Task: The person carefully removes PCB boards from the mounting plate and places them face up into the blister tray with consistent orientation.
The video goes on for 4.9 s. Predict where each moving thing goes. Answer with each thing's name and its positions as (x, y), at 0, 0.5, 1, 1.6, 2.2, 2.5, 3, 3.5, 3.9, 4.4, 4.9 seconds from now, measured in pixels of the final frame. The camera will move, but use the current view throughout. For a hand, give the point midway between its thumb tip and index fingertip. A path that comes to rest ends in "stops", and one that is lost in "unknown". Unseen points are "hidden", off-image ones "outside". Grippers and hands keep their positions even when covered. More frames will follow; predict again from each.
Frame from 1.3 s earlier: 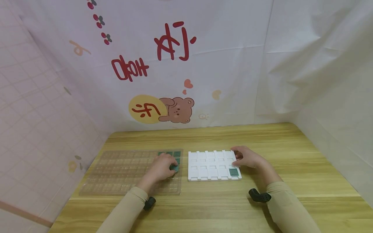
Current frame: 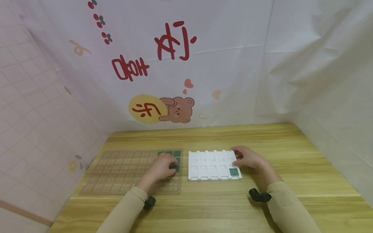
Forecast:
left hand: (177, 169) (181, 165) (190, 167) (210, 168) (229, 168) (235, 170) (237, 172) stops

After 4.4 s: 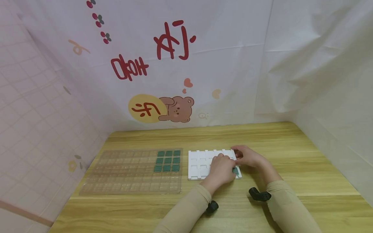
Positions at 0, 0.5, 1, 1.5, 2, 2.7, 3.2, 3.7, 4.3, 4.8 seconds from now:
small green square PCB: (235, 171) (235, 171) (235, 170) (235, 170) (227, 168) (213, 169) (198, 169) (180, 172) (163, 172) (158, 173)
left hand: (234, 175) (235, 174) (235, 174) (237, 172) (229, 170) (214, 171) (198, 171) (182, 175) (164, 174) (158, 176)

